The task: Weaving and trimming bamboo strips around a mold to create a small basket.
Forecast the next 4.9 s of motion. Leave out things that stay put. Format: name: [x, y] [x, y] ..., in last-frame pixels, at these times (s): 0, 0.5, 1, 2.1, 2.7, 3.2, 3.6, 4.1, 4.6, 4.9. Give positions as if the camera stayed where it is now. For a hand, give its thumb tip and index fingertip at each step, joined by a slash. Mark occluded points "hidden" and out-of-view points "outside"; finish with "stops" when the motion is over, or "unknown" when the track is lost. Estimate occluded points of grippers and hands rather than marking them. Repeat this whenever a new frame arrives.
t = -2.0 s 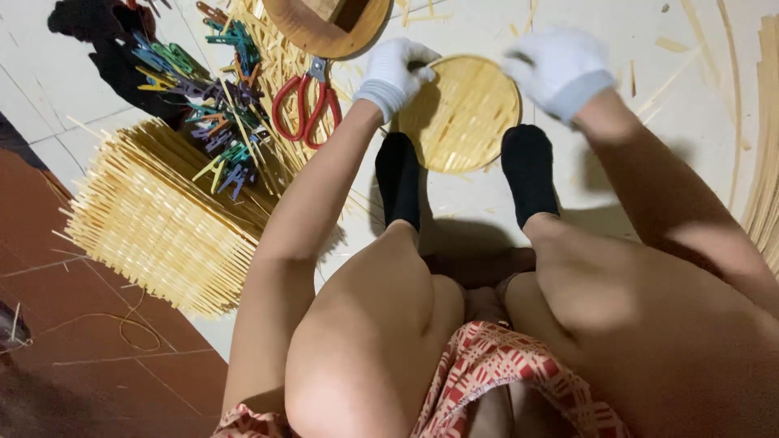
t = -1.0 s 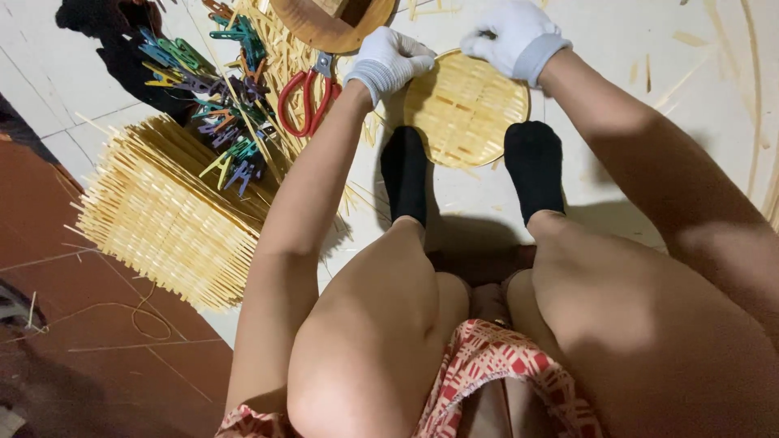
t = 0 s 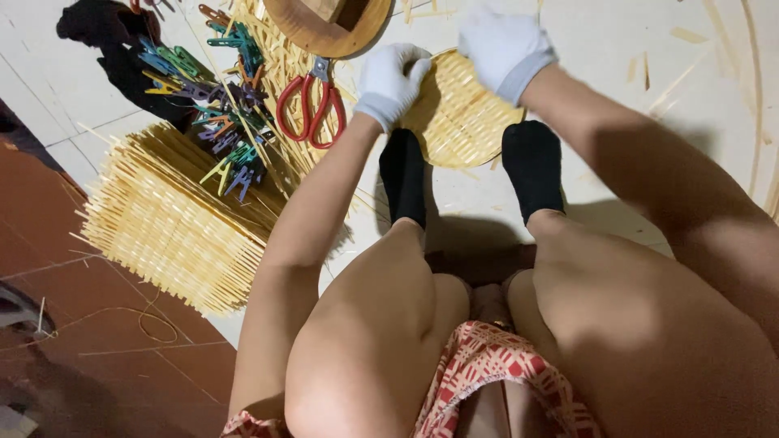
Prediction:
round woven bamboo tray: [463, 108] [453, 99] [470, 103] [490, 107] [482, 108] [481, 108] [486, 112] stops
long thin bamboo rim strip: hidden hidden [636, 15] [562, 29] [535, 46] [504, 48] [493, 52] [492, 53] [492, 56] [496, 59]
left hand: [429, 68]/[427, 66] [405, 90]/[395, 85] [417, 81]/[419, 65] [443, 88]/[446, 61] [448, 76]/[449, 62] [448, 82]/[447, 70] [330, 49]/[320, 29] [244, 37]/[240, 36] [247, 40]/[229, 11] [222, 25]/outside
right hand: [476, 51]/[471, 46] [752, 34]/[754, 32] [663, 36]/[653, 27] [528, 46]/[516, 44] [500, 61]/[503, 51] [505, 60]/[500, 58] [514, 63]/[508, 63] [513, 63]/[508, 63] [515, 69]/[508, 67] [515, 70]/[509, 70]

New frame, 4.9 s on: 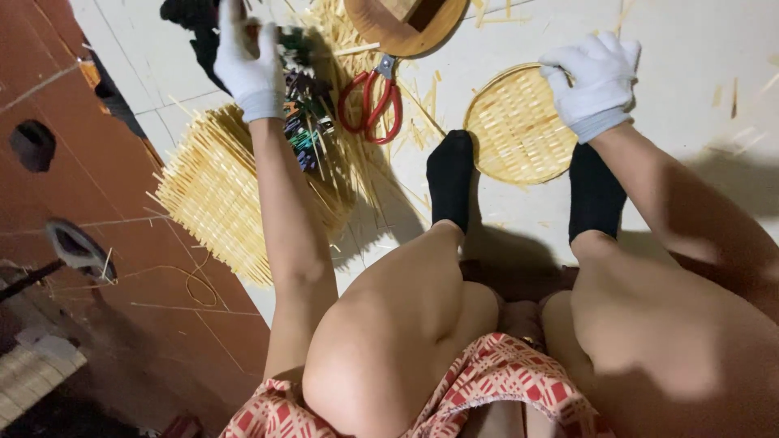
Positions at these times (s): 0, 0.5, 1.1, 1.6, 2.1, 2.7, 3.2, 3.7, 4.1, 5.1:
round woven bamboo tray: [522, 123] [523, 124] [530, 130] [535, 87] [539, 96] [529, 108] [525, 108] [531, 105] [532, 109] [531, 112]
long thin bamboo rim strip: [538, 64] [540, 68] [560, 76] [533, 61] [508, 46] [525, 51] [641, 89] [533, 52] [539, 54] [520, 60]
orange-brown clothespin: hidden [485, 39] hidden hidden [484, 145] [484, 145] [484, 145] [484, 145] [484, 145] hidden
left hand: [271, 23]/outside [456, 52]/[467, 21] [532, 82]/[557, 52] [487, 46]/[481, 39] [478, 101]/[475, 72] [464, 91]/[464, 92] unknown
right hand: [557, 77]/[551, 76] [549, 77]/[545, 75] [554, 78]/[555, 62] [606, 64]/[610, 68] [572, 45]/[586, 59] [546, 62]/[545, 57] [541, 56]/[545, 56] [578, 79]/[585, 67] [573, 77]/[578, 68] [578, 73]/[584, 75]

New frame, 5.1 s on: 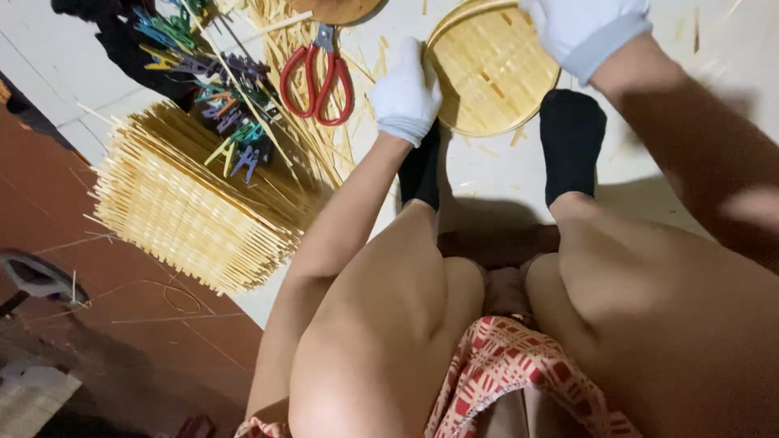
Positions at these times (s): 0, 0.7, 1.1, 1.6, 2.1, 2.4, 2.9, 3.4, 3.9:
round woven bamboo tray: [492, 67] [487, 64] [479, 65] [486, 71] [484, 74] [482, 76] [478, 75] [478, 79] [471, 82]
long thin bamboo rim strip: [472, 8] hidden hidden [484, 3] [472, 11] [468, 15] [471, 10] [477, 13] [457, 18]
orange-brown clothespin: hidden hidden hidden [533, 7] hidden hidden hidden [513, 38] [446, 36]
left hand: [429, 61]/[422, 37] [421, 54]/outside [436, 22]/outside [427, 53]/[436, 26] [431, 53]/[440, 27] [428, 57]/[437, 30] [439, 34]/[438, 27] [440, 33]/[436, 31] [438, 35]/[430, 33]
right hand: [537, 15]/[544, 17] [521, 6]/[525, 6] unknown

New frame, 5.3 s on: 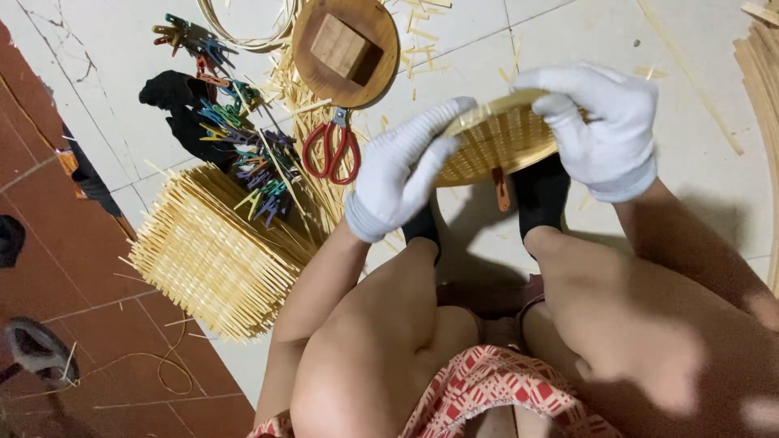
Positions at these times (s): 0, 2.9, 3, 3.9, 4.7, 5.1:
square woven bamboo mat: [204, 265] [115, 267] [129, 225] [499, 91] [465, 126] [467, 130]
round wooden mold with block handle: [346, 50] [346, 50] [346, 50] [345, 66] [465, 131] [465, 129]
left hand: [452, 143]/[463, 101] [61, 219]/[65, 221] [77, 190]/[91, 199] [369, 98]/[312, 40] [470, 160]/[456, 96] [471, 159]/[460, 94]

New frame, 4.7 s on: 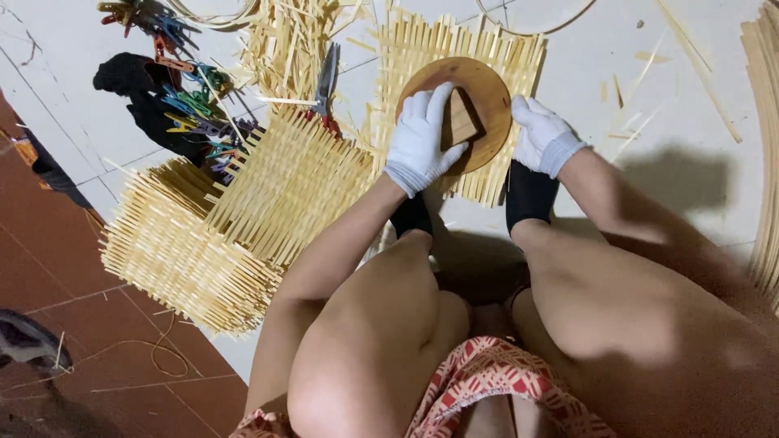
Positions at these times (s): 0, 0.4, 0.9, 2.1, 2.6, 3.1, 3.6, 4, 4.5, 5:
left hand: [460, 148]/[446, 80] [461, 147]/[449, 78] [460, 147]/[448, 81] [443, 150]/[458, 113] [429, 124]/[399, 58] [432, 120]/[414, 59] [422, 70]/[400, 61] [425, 129]/[427, 111] [422, 184]/[424, 108] [418, 178]/[431, 114]
right hand: [514, 98]/[497, 90] [516, 102]/[497, 97] [518, 99]/[496, 98] [536, 136]/[470, 141] [480, 130]/[484, 35] [478, 130]/[473, 44] [478, 129]/[477, 52] [481, 128]/[478, 92] [484, 172]/[469, 109] [488, 170]/[470, 116]

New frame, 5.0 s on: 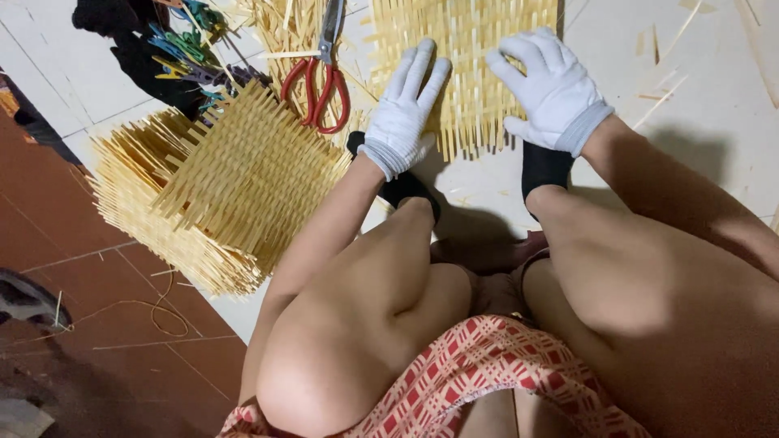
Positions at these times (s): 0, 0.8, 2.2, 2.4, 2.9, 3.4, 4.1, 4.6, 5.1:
square woven bamboo mat: [466, 58] [469, 51] [466, 49] [469, 42] [468, 58] [460, 35] [462, 19] [460, 25] [458, 26]
left hand: [428, 134]/[444, 56] [487, 148]/[484, 76] [451, 94]/[467, 65] [434, 69]/[406, 58] [419, 85]/[427, 31] [423, 57]/[387, 41] [429, 62]/[445, 28] [433, 71]/[449, 40] [458, 42]/outside
right hand: [508, 123]/[490, 57] [475, 141]/[499, 67] [507, 65]/[535, 41] [512, 56]/[561, 26] [514, 66]/[509, 54] [499, 44]/outside [510, 38]/[556, 10] outside [629, 28]/[596, 39]

